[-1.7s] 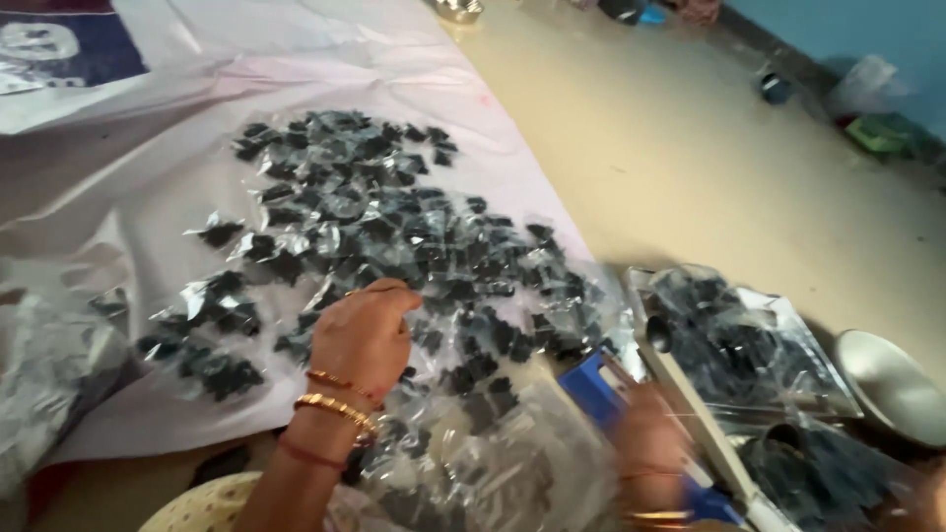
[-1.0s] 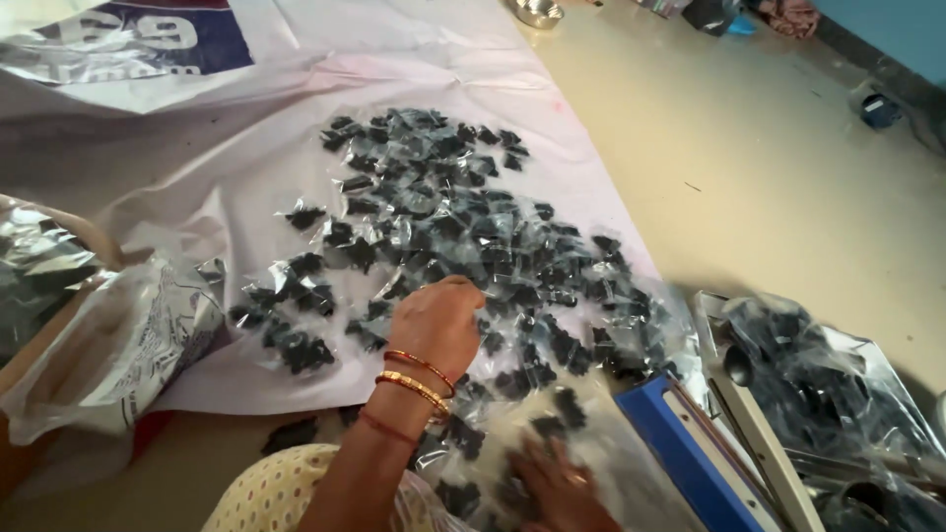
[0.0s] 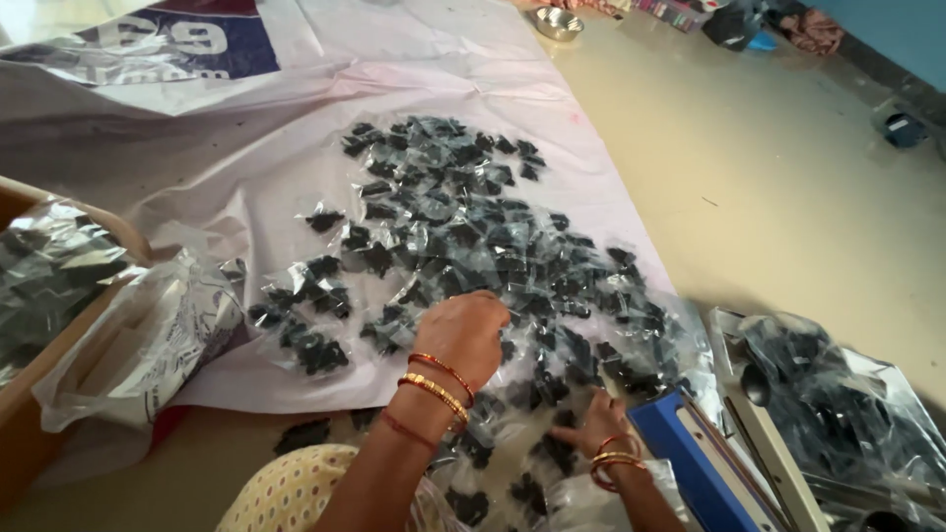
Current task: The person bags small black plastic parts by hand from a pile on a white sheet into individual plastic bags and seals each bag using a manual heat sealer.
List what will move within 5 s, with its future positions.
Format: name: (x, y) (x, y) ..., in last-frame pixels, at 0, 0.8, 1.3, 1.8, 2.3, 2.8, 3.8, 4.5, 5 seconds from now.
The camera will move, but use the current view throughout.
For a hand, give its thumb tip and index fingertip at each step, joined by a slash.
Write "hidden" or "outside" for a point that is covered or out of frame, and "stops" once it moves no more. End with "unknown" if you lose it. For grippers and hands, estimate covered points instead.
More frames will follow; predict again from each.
clear plastic bag of packets: (495, 406) (501, 385) (500, 403) (508, 376) (514, 358) (520, 364) (492, 387) (498, 331) (509, 329)
small packet of black parts: (559, 443) (541, 400) (517, 381) hidden hidden hidden hidden hidden hidden
left hand: (489, 328)/(501, 323) (494, 331)/(505, 327) (492, 338)/(514, 335) (488, 324)/(500, 320) (491, 319)/(503, 318) (488, 325)/(502, 322) (486, 329)/(514, 324) (454, 288)/(465, 274) (469, 297)/(483, 286)
right hand: (556, 434)/(600, 393) (539, 390)/(556, 367) (539, 379)/(540, 374) (611, 301)/(614, 293) (632, 336)/(649, 318) (630, 324)/(617, 296) (523, 384)/(519, 379) (488, 426)/(486, 373) (582, 325)/(581, 303)

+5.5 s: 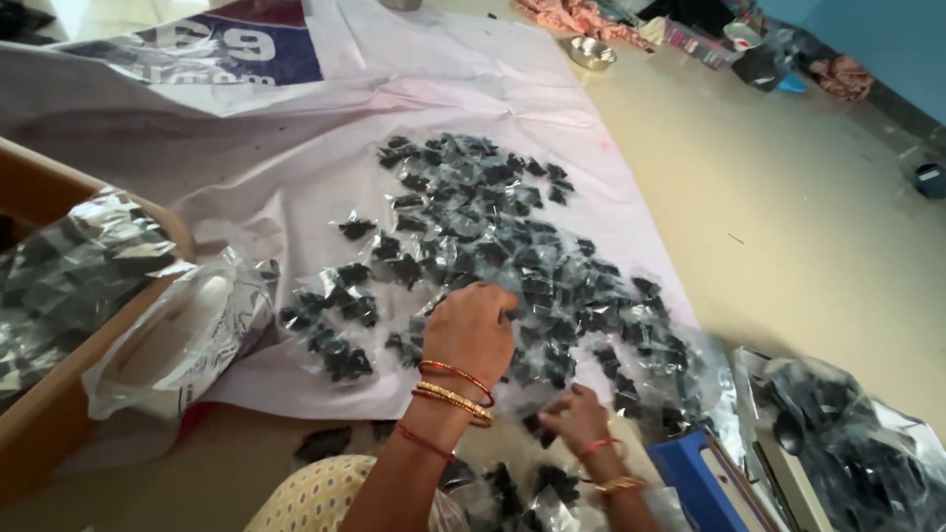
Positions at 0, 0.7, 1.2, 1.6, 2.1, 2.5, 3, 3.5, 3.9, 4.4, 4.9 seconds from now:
clear plastic bag of packets: (535, 349) (521, 394) (528, 347) (513, 331) (512, 342) (514, 344) (499, 335) (496, 339) (482, 349) (444, 300) (448, 298)
handful of black part packets: hidden hidden hidden hidden (552, 391) (621, 337) (553, 313) (533, 298) hidden hidden hidden
left hand: (497, 314)/(509, 305) (517, 339)/(542, 334) (484, 301)/(498, 285) (470, 294)/(483, 279) (473, 304)/(486, 293) (475, 314)/(486, 302) (471, 305)/(492, 284) (463, 314)/(495, 280) (472, 326)/(505, 297) (381, 264)/(389, 219) (383, 267)/(386, 223)
right hand: (544, 419)/(550, 406) (544, 394)/(546, 383) (559, 398)/(585, 367) (545, 372)/(552, 368) (525, 415)/(545, 366) (615, 334)/(635, 310) (522, 326)/(532, 298) (530, 293)/(533, 274) (494, 352)/(491, 324) (505, 303)/(518, 302) (508, 382)/(513, 372)

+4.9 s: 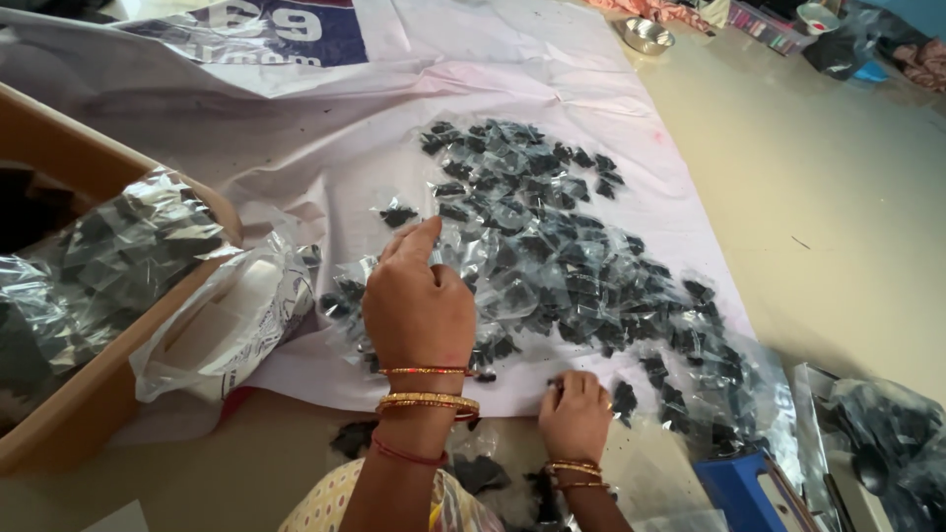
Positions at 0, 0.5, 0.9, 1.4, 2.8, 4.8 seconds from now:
clear plastic bag of packets: (495, 303) (495, 295) (489, 296) (471, 281) (566, 421) outside
left hand: (429, 268)/(433, 221) (431, 271)/(433, 226) (421, 268)/(423, 223) (409, 267)/(408, 219) (554, 349)/(588, 331) (518, 300)/(525, 290)
right hand: (546, 388)/(551, 377) (511, 362)/(535, 353) (517, 339)/(533, 321) (484, 347)/(464, 331) (563, 408)/(566, 397) outside

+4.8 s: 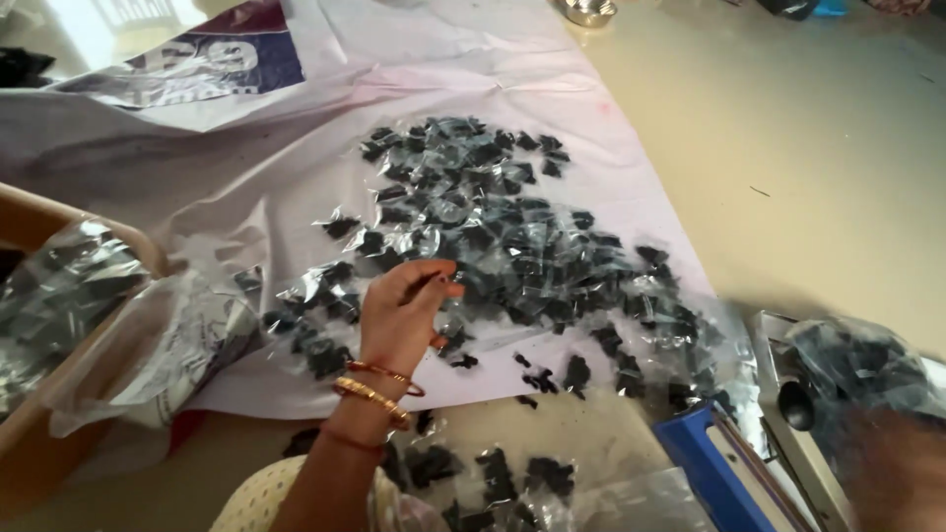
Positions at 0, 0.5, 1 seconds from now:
clear plastic bag of packets: (865, 377) (805, 379) (805, 379)
left hand: (443, 281)/(453, 271) (449, 279)/(460, 269) (402, 258)/(413, 249)
right hand: (703, 525)/(689, 498) (497, 487)/(490, 437) (513, 418)/(510, 392)

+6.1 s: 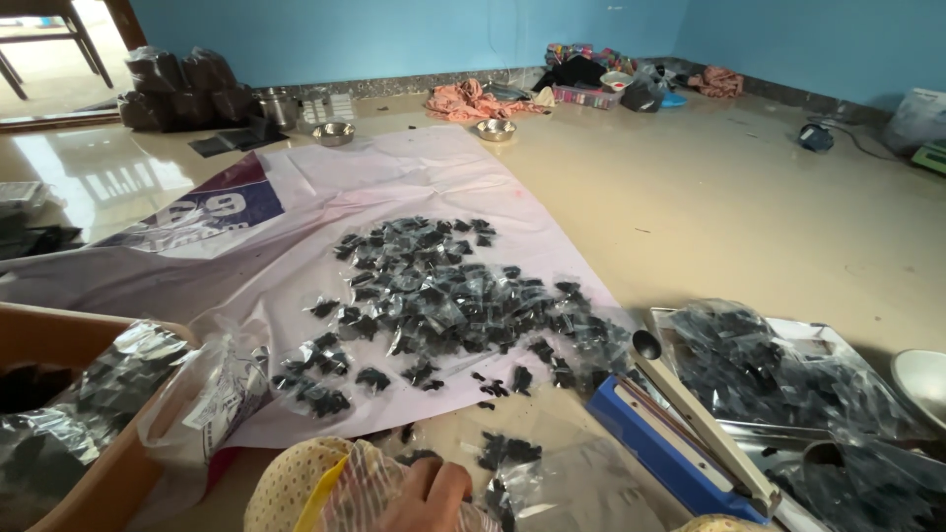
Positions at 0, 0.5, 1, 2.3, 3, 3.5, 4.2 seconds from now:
clear plastic bag: (562, 488) (545, 453) (530, 424) (495, 380) (501, 388) (476, 392) (492, 382)
small packet of black parts: hidden hidden hidden (590, 328) (568, 320) (473, 400) hidden

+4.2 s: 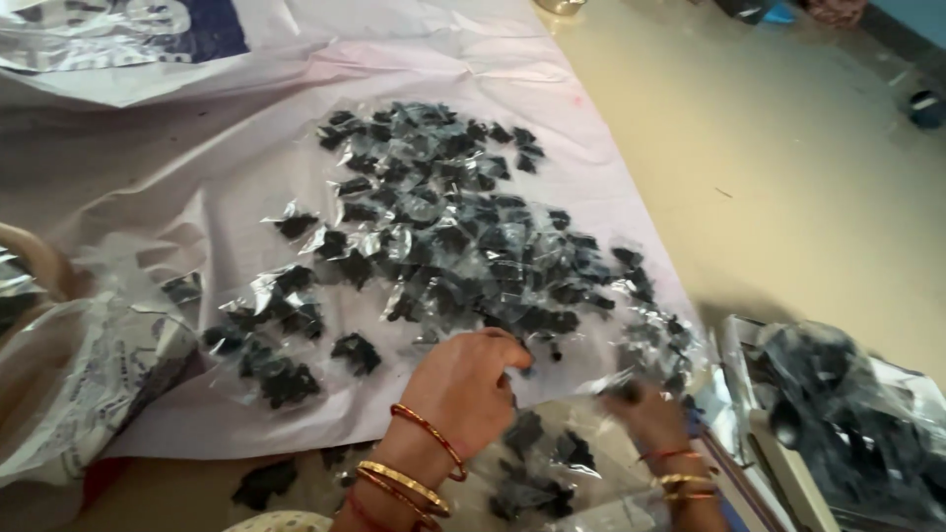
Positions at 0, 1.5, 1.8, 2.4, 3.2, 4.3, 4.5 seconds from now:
clear plastic bag: (540, 451) (549, 412) (530, 421) (528, 429) (529, 429) (562, 467) (568, 470)
small packet of black parts: hidden hidden (565, 371) (587, 389) (583, 401) (770, 435) (759, 444)
left hand: (497, 380)/(520, 366) (497, 376)/(520, 359) (481, 361)/(508, 344) (474, 360)/(500, 345) (475, 362)/(500, 351) (501, 406)/(571, 407) (501, 410)/(574, 416)
right hand: (601, 400)/(622, 390) (609, 329)/(633, 318) (563, 383)/(586, 348) (585, 397)/(614, 375) (586, 394)/(617, 379) (826, 435)/(833, 418) (824, 444)/(829, 438)

